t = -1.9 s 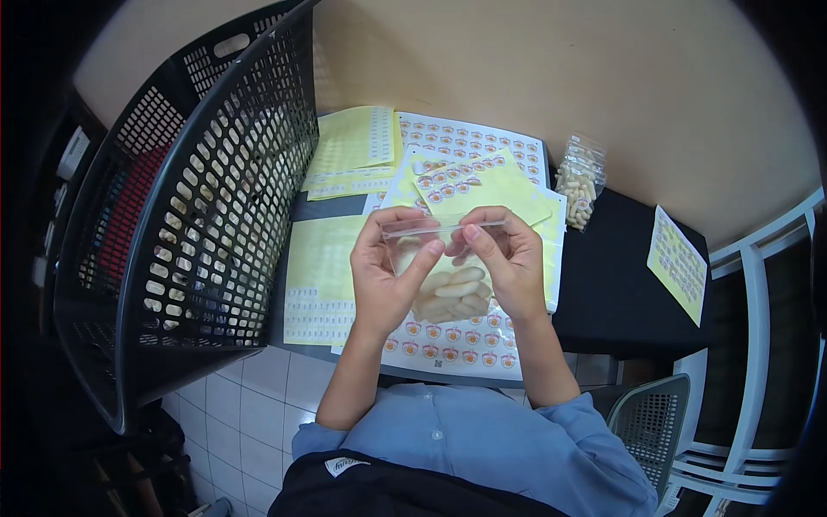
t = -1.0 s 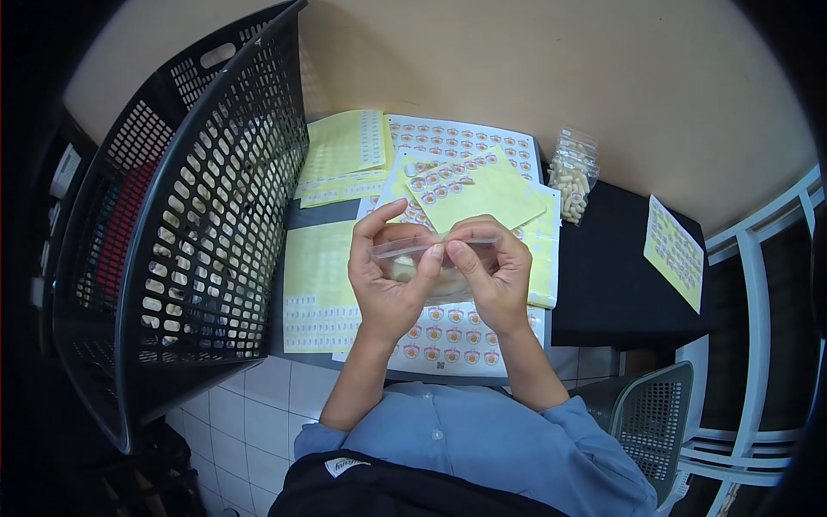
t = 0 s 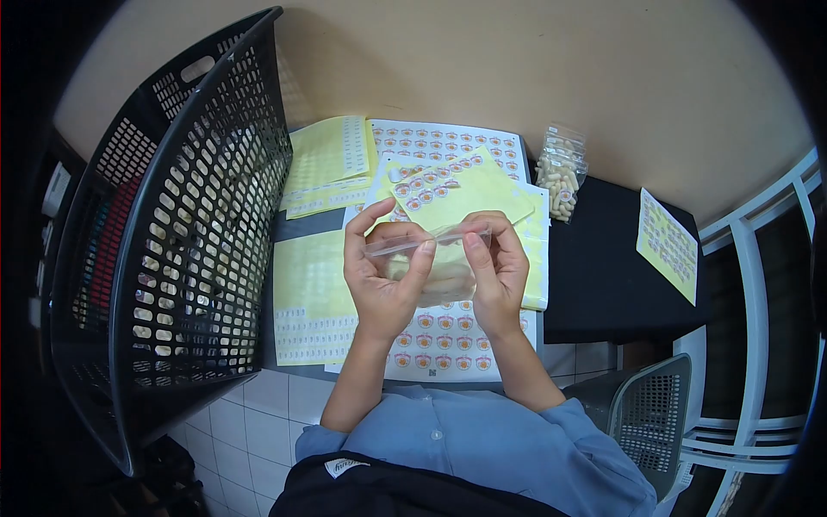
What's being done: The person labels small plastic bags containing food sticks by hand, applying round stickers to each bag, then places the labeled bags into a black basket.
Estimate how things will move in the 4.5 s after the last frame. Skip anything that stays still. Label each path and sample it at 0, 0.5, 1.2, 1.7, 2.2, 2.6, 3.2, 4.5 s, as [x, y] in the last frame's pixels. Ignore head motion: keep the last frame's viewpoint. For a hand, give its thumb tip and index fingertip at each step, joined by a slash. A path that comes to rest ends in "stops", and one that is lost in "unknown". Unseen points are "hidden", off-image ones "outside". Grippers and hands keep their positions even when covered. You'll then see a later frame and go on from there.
clear zip bag of food sticks: [435, 269] [445, 275] [444, 277] [431, 281] [427, 279] [415, 279] [376, 283] [303, 398]
right hand: [465, 238]/[464, 233] [486, 241]/[479, 241] [487, 256]/[500, 229] [447, 260]/[449, 263] [442, 257]/[441, 260] [425, 257]/[422, 260] [390, 252]/[394, 258] [302, 321]/[300, 290]

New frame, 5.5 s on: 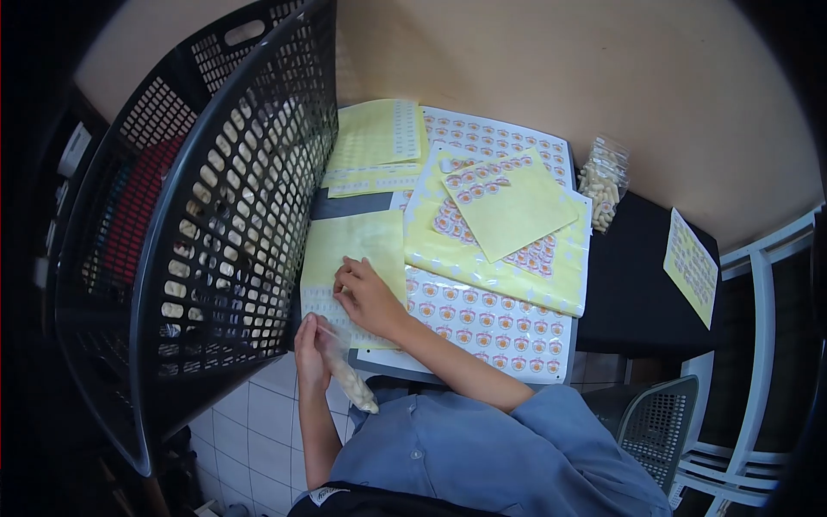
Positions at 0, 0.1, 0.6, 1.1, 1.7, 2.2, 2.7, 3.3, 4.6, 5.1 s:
clear zip bag of food sticks: [346, 372] [348, 365] [403, 307] [553, 256] [564, 248] [561, 247] [559, 247] [556, 255] [499, 258] [499, 258]
small white rectangular label: [341, 291] [338, 279] [462, 261] [610, 239] [556, 230] [547, 226] [546, 227] [540, 238] [483, 217] [484, 217]
round pink and orange logo sticker: hidden hidden hidden hidden hidden hidden hidden hidden [515, 163] [538, 168]
left hand: [310, 314]/[324, 322] [307, 312]/[321, 316] [350, 268]/[368, 272] [541, 233]/[549, 221] [547, 232]/[561, 220] [544, 230]/[558, 219] [538, 226]/[555, 221] [539, 234]/[551, 235] [480, 213]/[491, 220] [479, 212]/[495, 218]
right hand: [342, 292]/[342, 288] [346, 280]/[347, 274] [430, 311]/[446, 240] [593, 258]/[615, 244] [564, 236]/[564, 237] [551, 232]/[558, 234] [552, 234]/[557, 234] [557, 244]/[567, 253] [519, 171]/[518, 166] [545, 169]/[536, 171]

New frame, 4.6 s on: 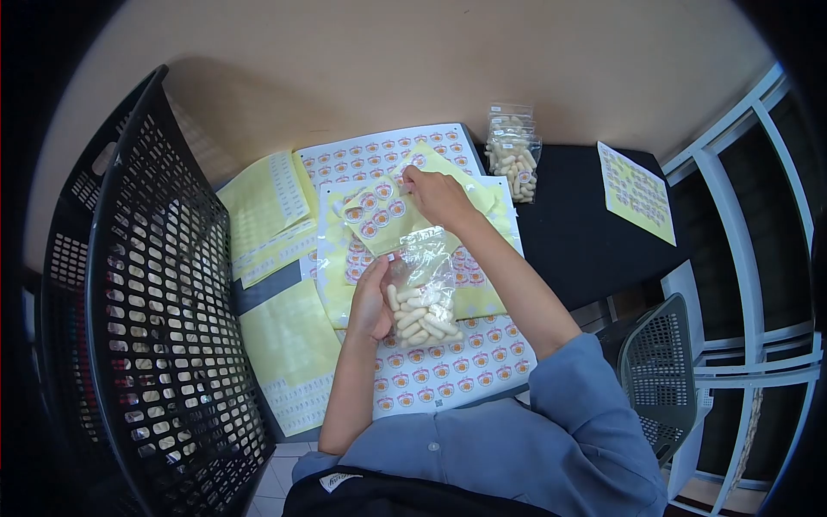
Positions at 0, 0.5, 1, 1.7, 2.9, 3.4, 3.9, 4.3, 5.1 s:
clear zip bag of food sticks: [423, 292] [421, 293] [438, 296] [476, 290] [504, 290] [514, 288] [517, 291] [579, 216] [521, 186]
small white rectangular label: [390, 257] [389, 259] hidden hidden [487, 251] [501, 252] [494, 270] [571, 184] [507, 162]
round pink and orange logo sticker: [406, 178] [429, 181] [465, 283] [499, 312] [516, 310] [528, 314] [533, 317] [579, 231] [528, 198]
left hand: [384, 256]/[400, 256] [382, 257]/[401, 255] [393, 267]/[412, 249] [490, 328]/[473, 278] [505, 302]/[502, 282] [525, 326]/[514, 283] [530, 305]/[520, 279] [493, 282]/[464, 242] [344, 331]/[337, 306]
right hand: [413, 186]/[411, 180] [436, 179]/[428, 183] [475, 287]/[466, 285] [511, 323]/[512, 319] [524, 332]/[523, 311] [531, 336]/[544, 295] [532, 322]/[563, 274] [575, 238]/[587, 220] [529, 200]/[541, 192]

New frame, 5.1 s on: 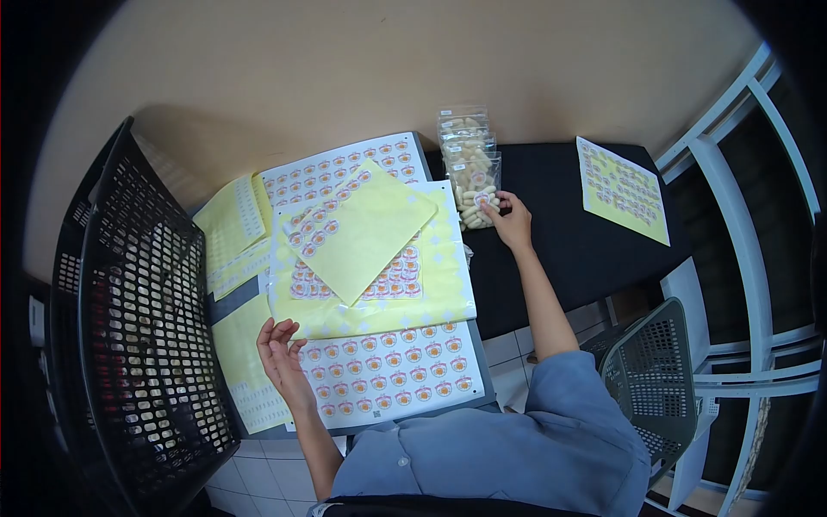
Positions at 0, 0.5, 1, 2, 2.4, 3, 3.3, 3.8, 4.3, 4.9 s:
clear zip bag of food sticks: [476, 191] [444, 197] stops
clear zip bag of food sticks: hidden hidden hidden [110, 358] [134, 366] [219, 384] [248, 384] [259, 392] [263, 378] [267, 384]
left hand: [271, 341]/[271, 319] [254, 409]/[243, 394] [266, 477]/[251, 466] [264, 494]/[251, 482] unknown
right hand: [483, 206]/[500, 196] [467, 145]/[481, 133] [45, 330]/[42, 321] [96, 343]/[96, 332] unknown

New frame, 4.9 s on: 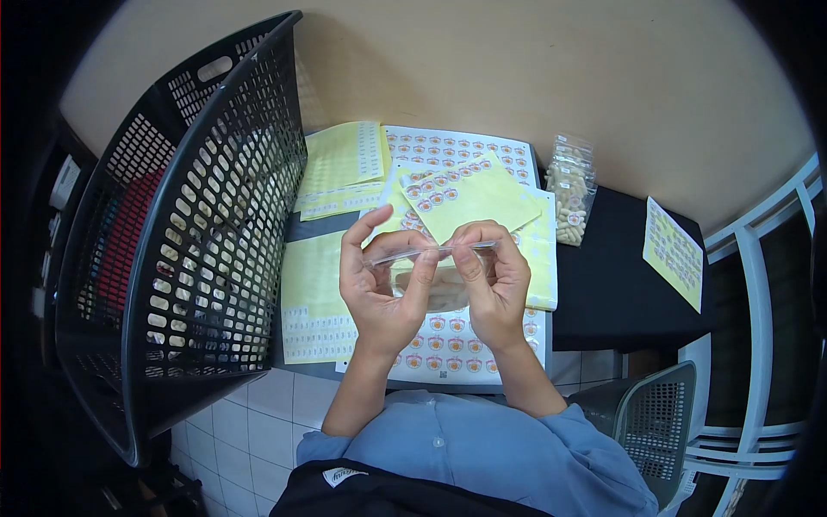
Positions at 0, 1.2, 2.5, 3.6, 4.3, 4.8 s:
clear zip bag of food sticks: [435, 278] [432, 286] [402, 218] [438, 209] [416, 233] [419, 232]
round pink and orange logo sticker: hidden hidden [444, 196] [511, 192] [447, 259] [446, 258]
left hand: [433, 254]/[380, 204] [386, 263]/[340, 204] [395, 196]/[426, 198] [414, 199]/[412, 182] [406, 245]/[408, 216] [412, 253]/[417, 224]
right hand: [456, 251]/[459, 246] [476, 257]/[469, 255] [445, 195]/[453, 190] [510, 203]/[516, 206] [444, 273]/[450, 275] [442, 269]/[445, 271]

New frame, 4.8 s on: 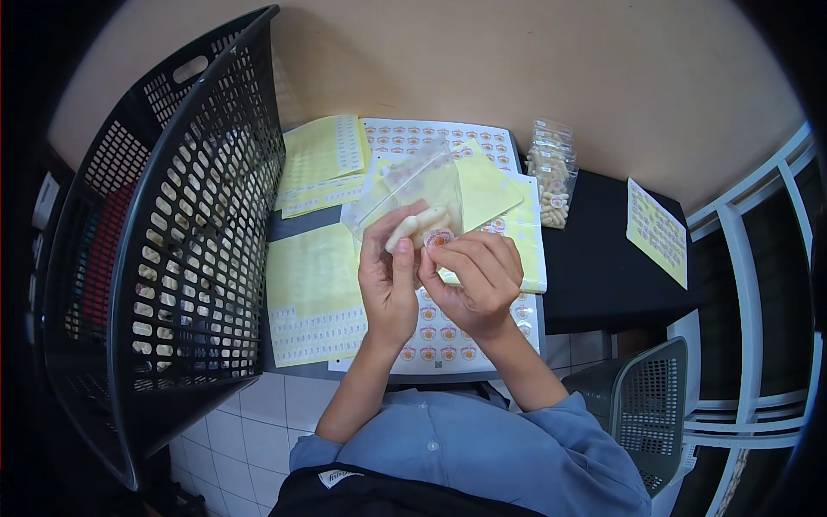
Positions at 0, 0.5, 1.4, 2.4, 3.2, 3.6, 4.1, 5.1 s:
clear zip bag of food sticks: [410, 217] [413, 216] [427, 231] [331, 311] [314, 398] [312, 399] [349, 308] [407, 254]
round pink and orange logo sticker: [438, 242] [435, 238] [443, 251] [336, 333] hidden hidden [357, 314] [423, 273]
small white rectangular label: hidden hidden hidden hidden hidden [290, 309] [374, 261] [449, 178]
left hand: [404, 238]/[407, 210] [408, 236]/[404, 206] [434, 239]/[412, 205] [336, 326]/[308, 281] [316, 419]/[302, 368] [304, 419]/[301, 364] [370, 316]/[344, 288] [433, 284]/[411, 243]
right hand: [435, 253]/[439, 255] [443, 245]/[456, 232] [446, 240]/[485, 184] [371, 267]/[360, 227] [294, 318]/[289, 302] [294, 312]/[292, 305] [384, 253]/[376, 251] [420, 264]/[448, 187]

